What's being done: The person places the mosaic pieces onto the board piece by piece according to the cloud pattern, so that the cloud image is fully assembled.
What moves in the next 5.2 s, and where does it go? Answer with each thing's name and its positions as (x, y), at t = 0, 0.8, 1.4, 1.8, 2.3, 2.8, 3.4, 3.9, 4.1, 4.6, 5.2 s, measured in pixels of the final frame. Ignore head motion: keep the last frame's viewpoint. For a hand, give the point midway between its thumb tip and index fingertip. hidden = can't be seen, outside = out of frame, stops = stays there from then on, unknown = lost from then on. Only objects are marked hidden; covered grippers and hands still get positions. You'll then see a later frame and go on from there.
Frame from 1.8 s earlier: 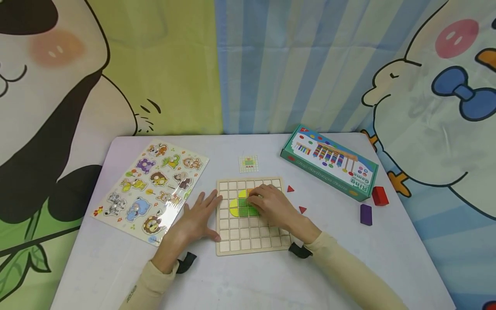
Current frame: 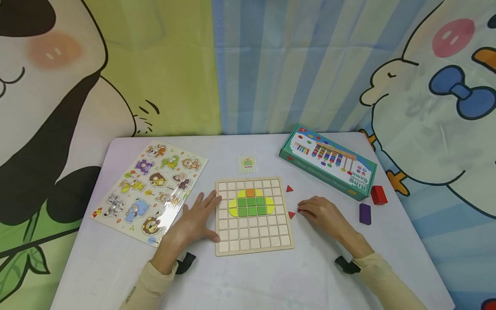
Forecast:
red triangle mosaic piece: (299, 210) (254, 222) (242, 226) stops
red triangle mosaic piece: (291, 214) (291, 214) (291, 214) (291, 214) (291, 214) (291, 214) (291, 216) (291, 219) (291, 219) (292, 216) (252, 223)
right hand: (299, 213) (252, 222) (240, 229) (241, 230) (244, 229) (282, 211) (289, 219) (289, 223) (291, 223) (288, 220) (250, 226)

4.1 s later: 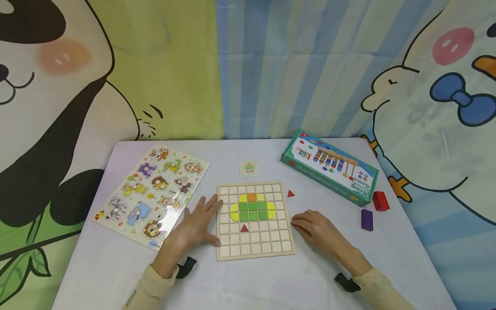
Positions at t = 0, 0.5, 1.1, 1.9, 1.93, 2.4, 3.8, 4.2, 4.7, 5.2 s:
red triangle mosaic piece: (293, 224) (293, 220) (254, 227) stops
right hand: (292, 227) (289, 225) (252, 230) (251, 233) (251, 233) (252, 234) (289, 196) stops

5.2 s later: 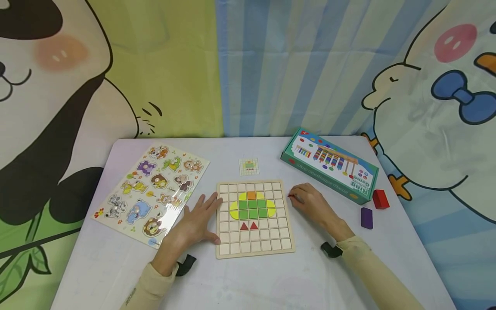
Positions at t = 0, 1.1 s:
red triangle mosaic piece: (291, 195) (263, 226)
right hand: (289, 198) (261, 230)

